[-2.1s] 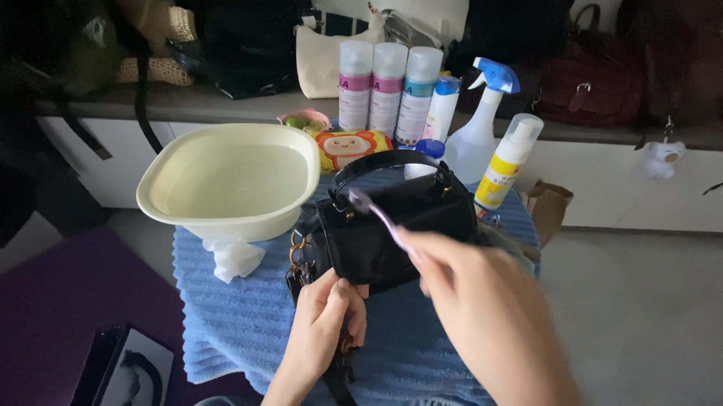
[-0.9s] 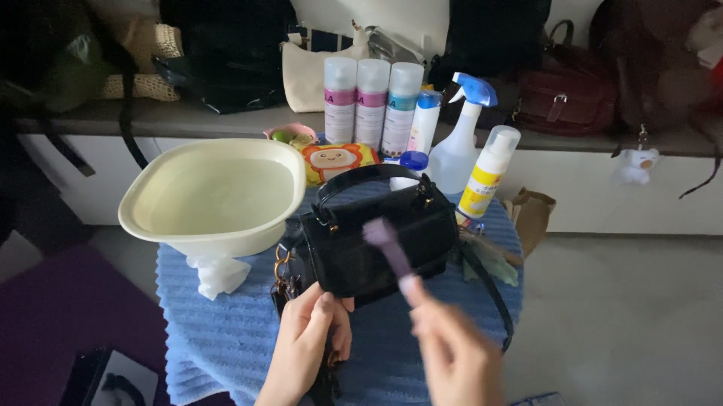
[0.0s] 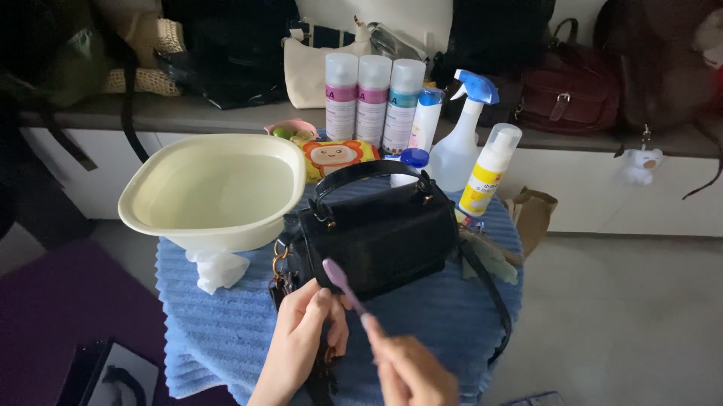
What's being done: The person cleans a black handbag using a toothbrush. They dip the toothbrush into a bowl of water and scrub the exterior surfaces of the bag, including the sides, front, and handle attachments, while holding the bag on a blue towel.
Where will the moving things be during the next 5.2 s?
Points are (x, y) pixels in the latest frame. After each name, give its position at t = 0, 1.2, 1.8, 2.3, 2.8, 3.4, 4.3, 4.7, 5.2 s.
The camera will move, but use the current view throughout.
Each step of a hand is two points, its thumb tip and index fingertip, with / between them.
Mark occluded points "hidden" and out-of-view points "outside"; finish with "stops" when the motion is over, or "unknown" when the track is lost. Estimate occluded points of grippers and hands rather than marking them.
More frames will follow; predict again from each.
black leather handbag: (376, 242) (370, 251) (385, 246) (400, 254) (405, 262) (397, 260) stops
purple toothbrush: (367, 319) (490, 213) (519, 252) (477, 325) (550, 302) (528, 270) (442, 299) (469, 297) (473, 293)
left hand: (329, 283)/(339, 325) (289, 321)/(283, 286) (295, 257)/(309, 207) (353, 194)/(379, 172) (353, 279)/(360, 262) (360, 291)/(361, 263) (354, 298)/(348, 269) (354, 298)/(347, 269) (359, 300)/(355, 266)
right hand: (387, 348)/(363, 317) (479, 231)/(462, 216) (501, 273)/(479, 265) (453, 364)/(426, 335) (553, 316)/(524, 289) (549, 273)/(515, 262) (447, 291)/(451, 285) (464, 281)/(488, 293) (469, 270)/(496, 303)

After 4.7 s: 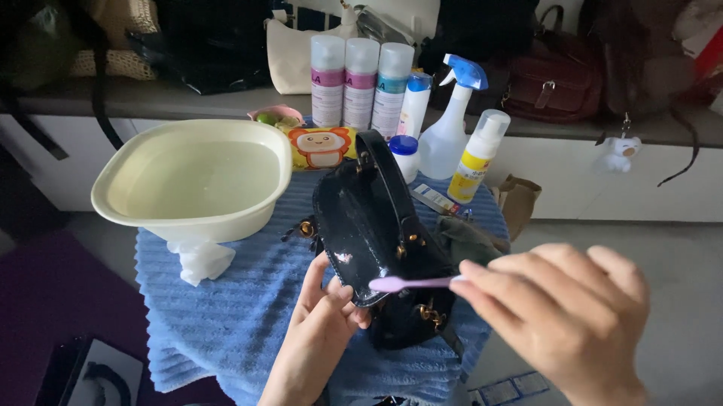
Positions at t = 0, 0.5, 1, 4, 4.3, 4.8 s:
purple toothbrush: (458, 281) (461, 276) (460, 263) (537, 302) (509, 280) (530, 262)
right hand: (453, 264)/(476, 277) (458, 254)/(484, 285) (457, 246)/(479, 268) (528, 316)/(519, 300) (528, 277)/(524, 286) (537, 249)/(554, 292)

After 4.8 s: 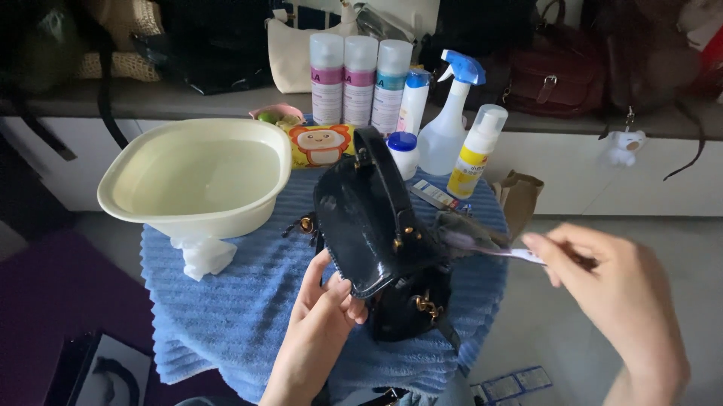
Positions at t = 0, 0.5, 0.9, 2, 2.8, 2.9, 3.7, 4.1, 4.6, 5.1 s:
black leather handbag: (378, 242) (379, 240) (364, 241) (349, 247) (352, 252) (348, 250) (352, 249) (350, 249) (347, 250) (342, 251)
purple toothbrush: (523, 255) (449, 276) (373, 324) (416, 258) (426, 253) (431, 221) (400, 305) (397, 307) (426, 255) (419, 259)
left hand: (344, 282)/(337, 252) (402, 304)/(369, 247) (313, 236)/(340, 190) (301, 257)/(296, 269) (305, 259)/(313, 260) (305, 261)/(312, 258) (308, 263)/(314, 253) (306, 263)/(314, 253) (306, 266)/(312, 255) (283, 259)/(284, 273)
right hand: (530, 242)/(547, 285) (454, 292)/(456, 299) (384, 335)/(353, 322) (433, 288)/(418, 246) (436, 283)/(424, 252) (446, 264)/(433, 221) (424, 336)/(402, 294) (403, 334)/(398, 293) (432, 293)/(428, 252) (424, 294)/(418, 255)

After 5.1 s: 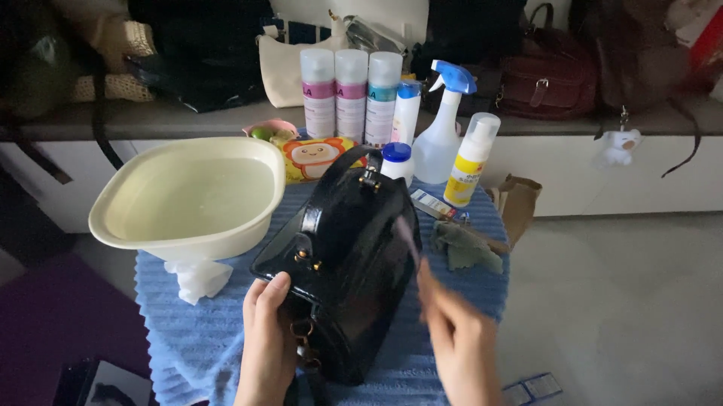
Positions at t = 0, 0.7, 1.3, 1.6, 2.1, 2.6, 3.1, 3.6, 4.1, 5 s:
black leather handbag: (342, 265) (331, 259) (327, 255) (326, 256) (352, 256) (364, 268) (356, 255) stops
purple toothbrush: (421, 271) (410, 250) (384, 300) (405, 324) (447, 302) (466, 301) (397, 347) (426, 323) (437, 318) (456, 296)
left hand: (283, 277)/(284, 291) (249, 267)/(270, 241) (237, 268)/(257, 238) (281, 275)/(265, 252) (295, 236)/(280, 221) (301, 258)/(287, 231) (286, 264)/(275, 212) (287, 267)/(279, 219) (288, 268)/(279, 223) (293, 260)/(286, 221)
right hand: (428, 306)/(420, 266) (414, 284)/(404, 243) (402, 335)/(384, 304) (417, 350)/(402, 320) (454, 320)/(439, 287) (471, 317)/(460, 298) (408, 365)/(398, 352) (434, 346)/(425, 330) (443, 343)/(436, 331) (459, 316)/(455, 298)

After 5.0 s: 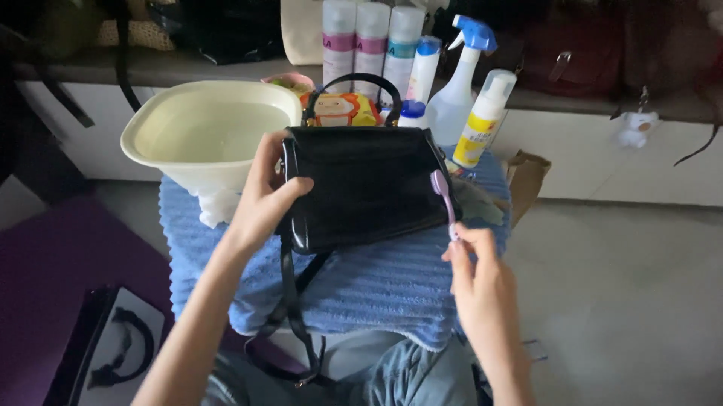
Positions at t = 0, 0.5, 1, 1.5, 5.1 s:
purple toothbrush: (454, 231) (420, 267) (366, 270) (346, 268) (284, 222)
left hand: (306, 183)/(301, 148) (302, 186)/(294, 157) (296, 186)/(294, 157) (297, 188)/(294, 160) (276, 199)/(291, 151)
right hand: (455, 248)/(453, 234) (424, 283)/(421, 262) (374, 300)/(363, 257) (367, 300)/(343, 255) unknown

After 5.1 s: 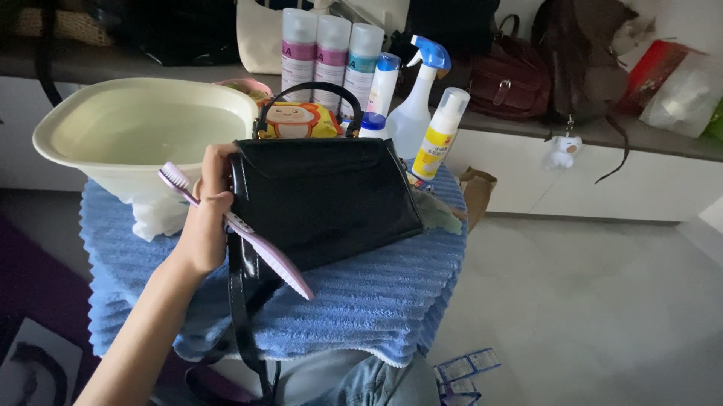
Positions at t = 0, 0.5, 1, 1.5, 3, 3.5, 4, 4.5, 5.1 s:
purple toothbrush: (237, 227) (236, 226) (242, 230) (315, 249) (356, 294) (432, 266) (441, 291) (379, 253) (331, 256)
left hand: (229, 202)/(247, 150) (230, 202)/(249, 148) (229, 194)/(246, 159) (186, 210)/(238, 151) (244, 185)/(250, 166) (243, 187)/(248, 167) (245, 190)/(247, 167) (241, 189)/(244, 171) (228, 188)/(245, 162)

